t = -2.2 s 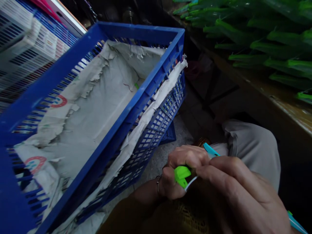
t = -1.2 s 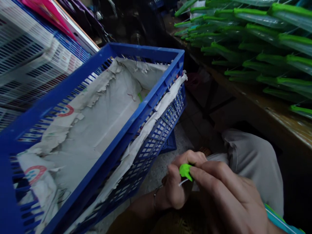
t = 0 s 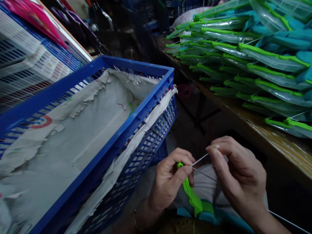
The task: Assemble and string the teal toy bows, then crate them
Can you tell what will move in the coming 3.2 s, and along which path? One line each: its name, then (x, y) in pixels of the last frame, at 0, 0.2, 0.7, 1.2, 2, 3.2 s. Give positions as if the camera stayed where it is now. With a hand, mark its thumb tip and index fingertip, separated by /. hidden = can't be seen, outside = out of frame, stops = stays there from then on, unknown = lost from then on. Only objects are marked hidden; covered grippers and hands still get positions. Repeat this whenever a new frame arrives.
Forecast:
white bowstring: (201, 159) (195, 158) (193, 167) (194, 173) (198, 175) (252, 207)
left hand: (187, 169)/(191, 168) (186, 162)/(189, 169) (189, 170)/(192, 171) (191, 168)/(191, 177) (195, 170)/(192, 175) (192, 165)/(191, 176)
right hand: (213, 151)/(212, 160) (203, 163)/(200, 169) (194, 167)/(197, 173) (200, 174)/(193, 174) (201, 169)/(197, 178) (195, 174)/(193, 167)

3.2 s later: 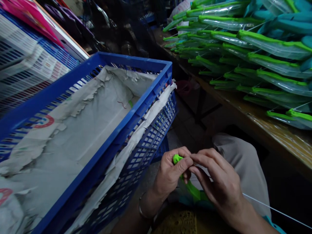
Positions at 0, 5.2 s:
left hand: (191, 159)/(190, 169) outside/(280, 147)

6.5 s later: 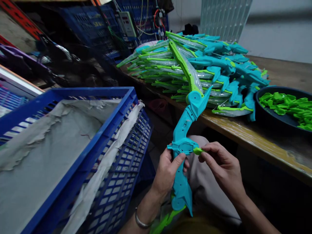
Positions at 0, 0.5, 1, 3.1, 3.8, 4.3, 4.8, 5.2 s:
teal and green toy bow: (183, 148) (184, 149) (185, 151) (167, 145) (160, 156) (175, 166) (198, 193) (193, 203)
small green plastic cap: (197, 151) (189, 152) (191, 153) hidden hidden hidden hidden hidden
small green plastic cap: hidden hidden hidden hidden hidden hidden (196, 195) (195, 205)
left hand: (186, 151)/(183, 152) (188, 155)/(186, 151) (190, 155)/(188, 156) (172, 142)/(183, 143) (141, 154)/(175, 157) (164, 153)/(191, 174) (191, 176)/(212, 205) (193, 196)/(210, 221)
right hand: (203, 154)/(202, 153) (194, 154)/(192, 152) (195, 152)/(198, 151) unknown

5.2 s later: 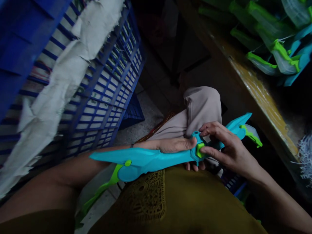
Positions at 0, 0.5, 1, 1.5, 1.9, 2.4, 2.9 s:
teal and green toy bow: (196, 148) (198, 154) (199, 156) (198, 156) (196, 157) (197, 152) (194, 150)
small green plastic cap: (200, 150) (202, 159) (203, 162) (201, 161) (199, 162) (199, 157) (194, 155)
left hand: (202, 142)/(206, 162) (204, 170)/(201, 159) (203, 170)/(196, 162) (204, 170)/(192, 160) (203, 169)/(195, 160) (205, 166)/(192, 161) (200, 150)/(192, 150)
right hand: (202, 148)/(201, 139) (200, 160)/(197, 150) (203, 163)/(200, 153) (201, 163)/(204, 157) (200, 164)/(199, 155) (201, 164)/(203, 151) (195, 159)/(200, 152)

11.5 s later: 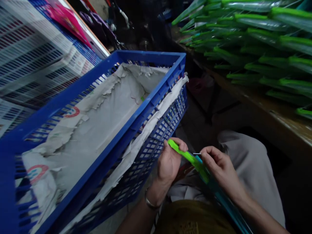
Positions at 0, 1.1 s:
teal and green toy bow: (222, 198) (189, 172)
white bowstring: (197, 154) (183, 158)
left hand: (167, 138)/(180, 144) (172, 146)/(183, 159)
right hand: (200, 150)/(201, 158) (194, 159)/(186, 162)

